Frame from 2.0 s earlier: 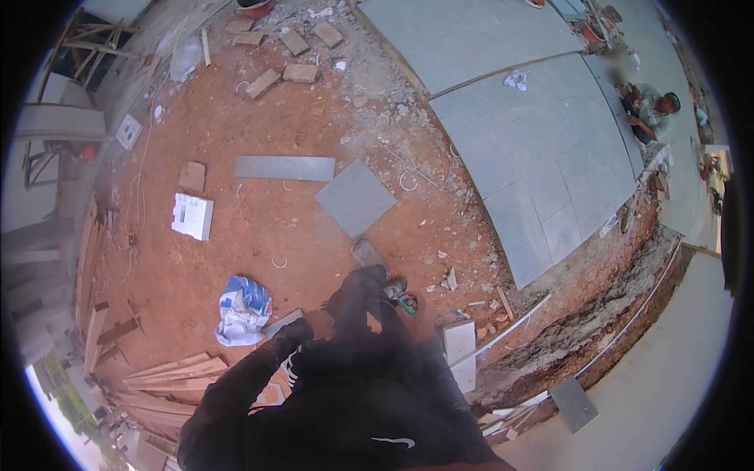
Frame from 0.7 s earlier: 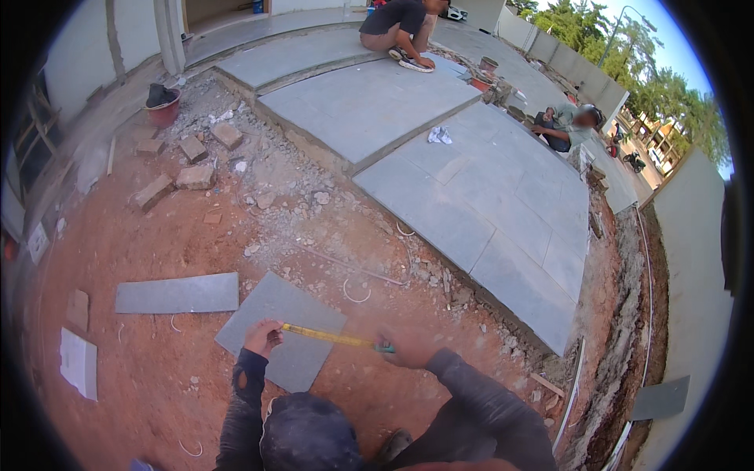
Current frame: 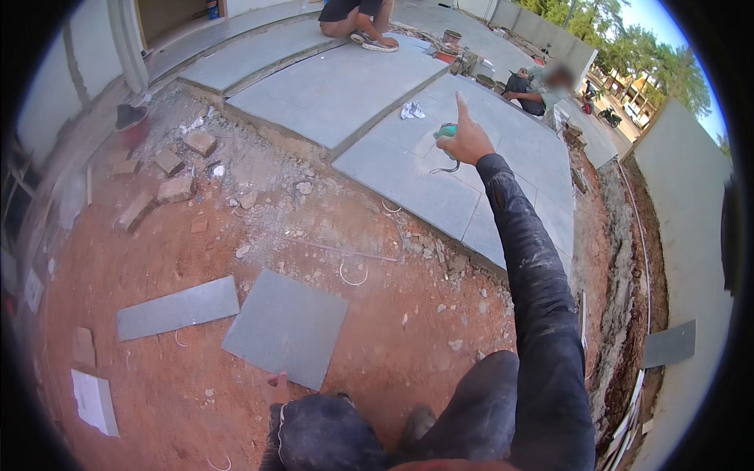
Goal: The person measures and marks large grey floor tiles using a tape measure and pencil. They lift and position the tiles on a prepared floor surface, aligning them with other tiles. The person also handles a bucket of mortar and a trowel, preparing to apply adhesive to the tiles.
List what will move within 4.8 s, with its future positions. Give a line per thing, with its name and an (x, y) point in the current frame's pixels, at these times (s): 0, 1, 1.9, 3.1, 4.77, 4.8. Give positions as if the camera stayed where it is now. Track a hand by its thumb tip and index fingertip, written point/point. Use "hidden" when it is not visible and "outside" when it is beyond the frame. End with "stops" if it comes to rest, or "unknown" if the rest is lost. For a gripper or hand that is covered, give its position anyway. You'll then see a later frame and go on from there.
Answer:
pink and teal tape measure: (447, 133) (413, 319) (363, 359) (379, 349) (424, 373) (424, 374)
left hand: (283, 372)/(278, 374) (324, 377)/(325, 378) (349, 358)/(351, 360) (286, 359)/(285, 355) (258, 360)/(255, 356) (257, 361)/(255, 358)
right hand: (442, 150)/(458, 104) (414, 328)/(400, 303) (370, 364)/(349, 341) (393, 352)/(368, 345) (433, 379)/(422, 376) (434, 380)/(422, 377)

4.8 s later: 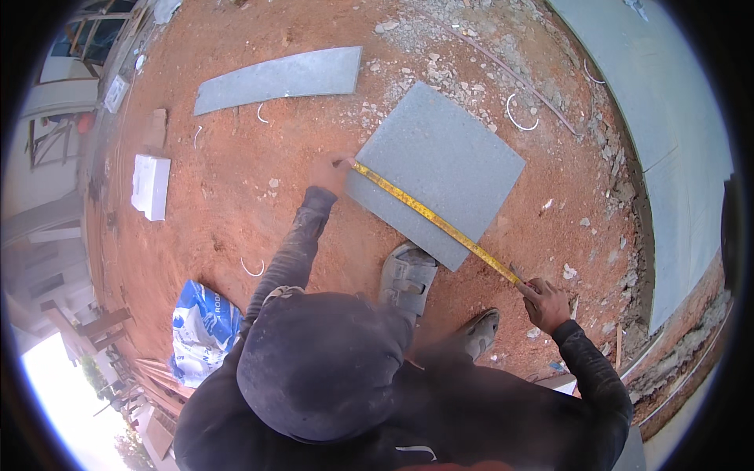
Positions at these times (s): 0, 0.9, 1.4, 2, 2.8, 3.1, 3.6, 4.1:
pink and teal tape measure: (530, 291) (522, 294) (526, 287) (569, 223) (580, 190) (535, 100) (483, 57) (489, 56)
left hand: (351, 161)/(350, 156) (345, 163)/(341, 159) (346, 151)/(344, 148) (408, 85)/(403, 82) (362, 130)/(362, 128) (345, 215)/(345, 213) (353, 208)/(345, 206) (338, 211)/(332, 207)
right hand: (529, 300)/(523, 287) (521, 310)/(513, 295) (527, 300)/(520, 286) (569, 235)/(563, 221) (581, 202)/(570, 190) (550, 111)/(530, 105) (498, 61)/(485, 63) (505, 69)/(489, 67)

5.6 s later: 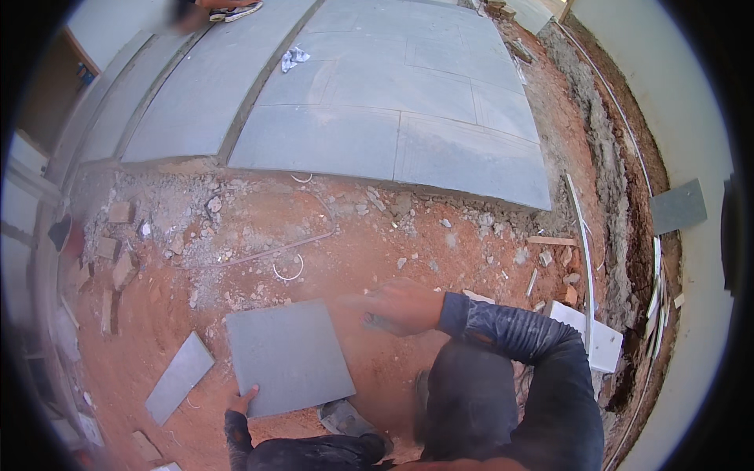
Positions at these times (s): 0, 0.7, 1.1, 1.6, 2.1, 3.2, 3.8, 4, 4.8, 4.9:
pink and teal tape measure: (379, 320) (663, 401) (666, 384) (651, 398) (680, 257) (632, 104) (595, 28) (577, 12) (578, 31) (579, 32)
square grey tile: (290, 357) outside (666, 273) (488, 178) (539, 130) (542, 34) (532, 30) (520, 25) (501, 43) (499, 42)
right hand: (382, 321)/(348, 298) (667, 397)/(657, 382) (674, 369)/(665, 360) (658, 363)/(653, 359) (683, 247)/(675, 247) (628, 98)/(626, 100) (589, 23)/(589, 26) (569, 9)/(571, 12) (572, 32)/(575, 35) (573, 33)/(576, 36)

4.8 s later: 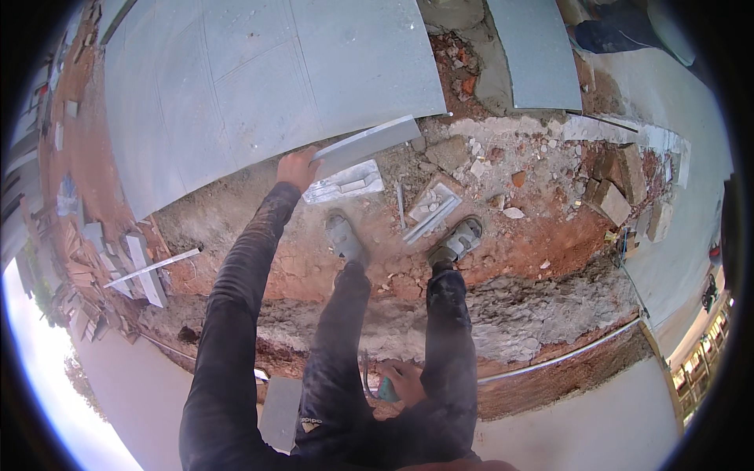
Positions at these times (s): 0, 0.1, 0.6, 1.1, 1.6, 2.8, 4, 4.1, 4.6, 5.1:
pink and teal tape measure: (388, 387) (387, 387) (413, 380) (380, 288) (172, 254) (41, 253) (49, 234) (52, 234) (66, 240) (64, 242)
left hand: (321, 162)/(316, 152) (320, 152)/(314, 141) (316, 219)/(298, 205) (277, 368)/(288, 366) (179, 337)/(186, 334) (44, 255)/(48, 251) (50, 238)/(52, 234) (54, 239)/(56, 235) (66, 244)/(69, 242) (63, 247)/(66, 247)
right hand: (385, 368)/(380, 369) (385, 368)/(380, 369) (407, 358)/(403, 360) (353, 273)/(367, 263) (157, 241)/(166, 241) (40, 257)/(39, 259) (46, 233)/(49, 233) (54, 227)/(56, 227) (85, 239)/(86, 238) (87, 247)/(89, 243)

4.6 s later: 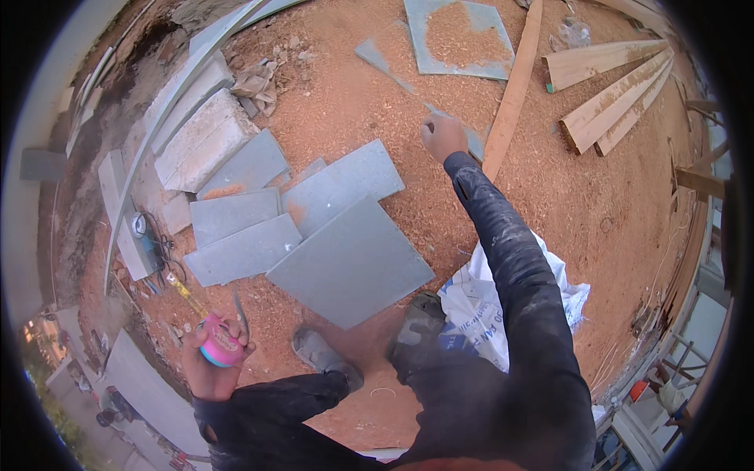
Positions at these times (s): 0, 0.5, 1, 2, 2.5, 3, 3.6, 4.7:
pink and teal tape measure: (222, 345) (181, 369) (189, 397) (181, 384) (183, 399) (182, 396) (189, 406) (315, 293)
smaller dusty grey tile: (459, 37) (459, 37) (443, 30) (456, 11) (465, 8) (460, 9) (453, 58) (430, 93)
left hand: (199, 336)/(216, 318) (158, 364)/(164, 344) (167, 398)/(171, 378) (163, 383)/(164, 357) (168, 393)/(167, 369) (168, 394)/(166, 368) (171, 408)/(172, 380) (302, 287)/(300, 269)
right hand: (425, 127)/(427, 125) (495, 59)/(496, 70) (473, 49)/(468, 60) (516, 36)/(527, 36) (532, 16)/(538, 18) (526, 14)/(532, 15) (510, 77)/(515, 78) (321, 319)/(316, 279)

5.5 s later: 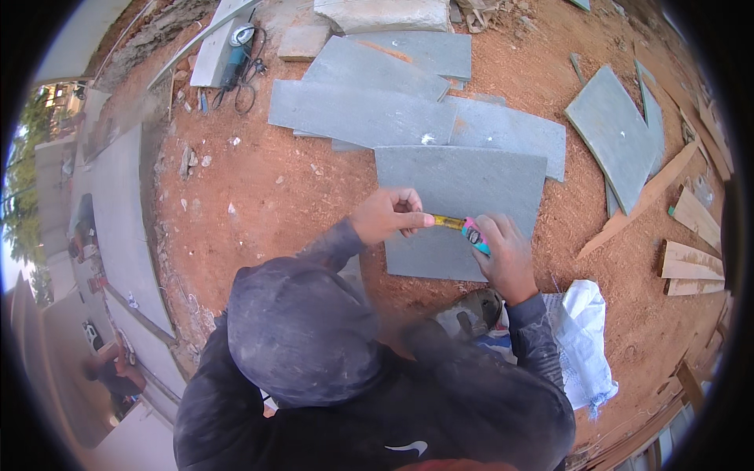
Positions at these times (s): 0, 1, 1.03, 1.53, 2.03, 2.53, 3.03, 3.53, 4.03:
pink and teal tape measure: (476, 235) (623, 184) (623, 184) (621, 200) (588, 274) (586, 275) (586, 274) (547, 327) (518, 358)
left hand: (424, 216)/(413, 216) (376, 157)/(366, 158) (376, 157)/(366, 158) (370, 178)/(360, 179) (387, 257)/(377, 253) (387, 264)/(376, 260) (387, 264)/(376, 260) (372, 84)/(371, 82) (512, 147)/(502, 135)
right hand: (488, 247)/(490, 223) (620, 188)/(626, 173) (620, 188)/(626, 173) (618, 205)/(623, 189) (592, 281)/(595, 266) (591, 282)/(592, 266) (592, 281)/(593, 266) (540, 332)/(549, 321) (507, 362)/(521, 353)

